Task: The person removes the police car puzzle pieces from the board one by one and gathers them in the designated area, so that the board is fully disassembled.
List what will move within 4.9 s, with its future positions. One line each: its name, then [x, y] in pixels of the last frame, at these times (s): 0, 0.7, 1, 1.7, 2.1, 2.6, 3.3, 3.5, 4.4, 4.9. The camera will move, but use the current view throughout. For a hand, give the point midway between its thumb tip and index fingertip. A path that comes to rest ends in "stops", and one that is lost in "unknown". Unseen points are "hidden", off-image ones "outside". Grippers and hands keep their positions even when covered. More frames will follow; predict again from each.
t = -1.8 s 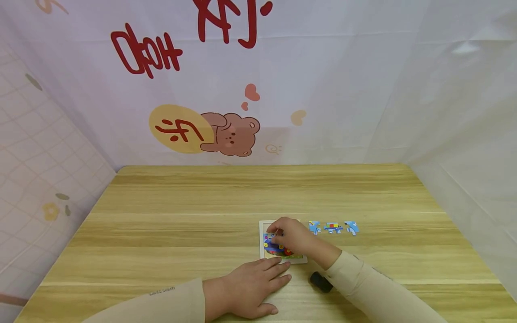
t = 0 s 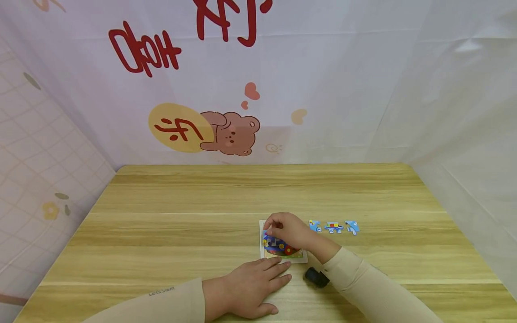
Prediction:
dark blue puzzle piece with yellow headlight: [270, 240] [295, 231] [304, 235] [319, 243] [319, 248] stops
right hand: [266, 234] [293, 225] [302, 231] [315, 240] [316, 245] [316, 246] [315, 247] [316, 247] [294, 234] [283, 237]

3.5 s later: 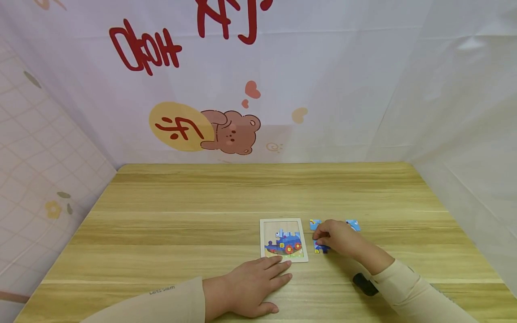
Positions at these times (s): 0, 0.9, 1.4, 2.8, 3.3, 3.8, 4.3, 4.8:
blue puzzle piece with cartoon eye: [283, 240] [283, 240] [283, 240] [283, 236] [287, 231] [309, 224] [326, 232] [336, 240]
right hand: [317, 246] [295, 233] [283, 235] [281, 232] [286, 225] [307, 218] [325, 227] [335, 236]

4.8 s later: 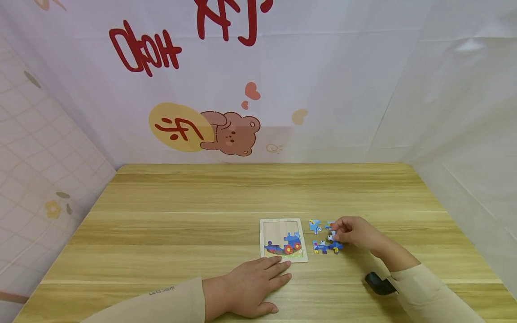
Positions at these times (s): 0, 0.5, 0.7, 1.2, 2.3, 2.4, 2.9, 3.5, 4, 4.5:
right hand: [334, 238] [339, 242] [339, 243] [338, 243] [337, 240] [335, 237] [309, 233] [293, 237] stops

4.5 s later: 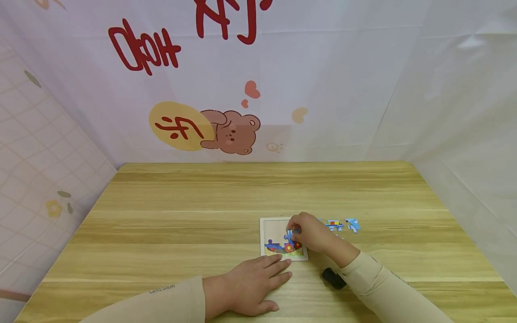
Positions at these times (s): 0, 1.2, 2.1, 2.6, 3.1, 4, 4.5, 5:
blue puzzle piece with car rear: [290, 237] [292, 237] [293, 236] [309, 227] [330, 228] [361, 244] stops
right hand: [291, 238] [294, 236] [295, 235] [309, 225] [332, 225] [361, 242] stops

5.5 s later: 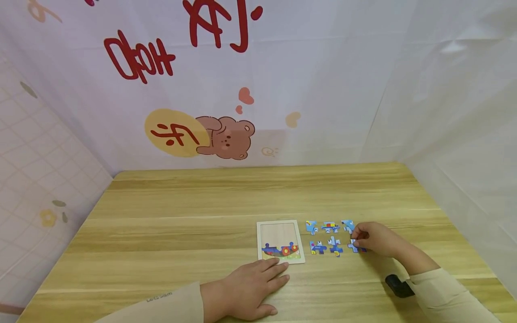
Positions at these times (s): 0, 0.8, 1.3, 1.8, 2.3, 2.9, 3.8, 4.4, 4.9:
right hand: [357, 246] [356, 244] [349, 223] [321, 220] [297, 225] [278, 241] [268, 249] stops

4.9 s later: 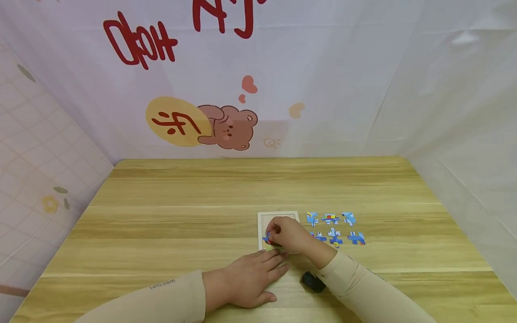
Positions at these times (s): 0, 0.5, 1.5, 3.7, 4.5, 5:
yellow corner puzzle piece with bumper: [268, 242] [269, 242] [269, 238] [321, 262] stops
right hand: [269, 239] [269, 238] [270, 233] [320, 258] stops

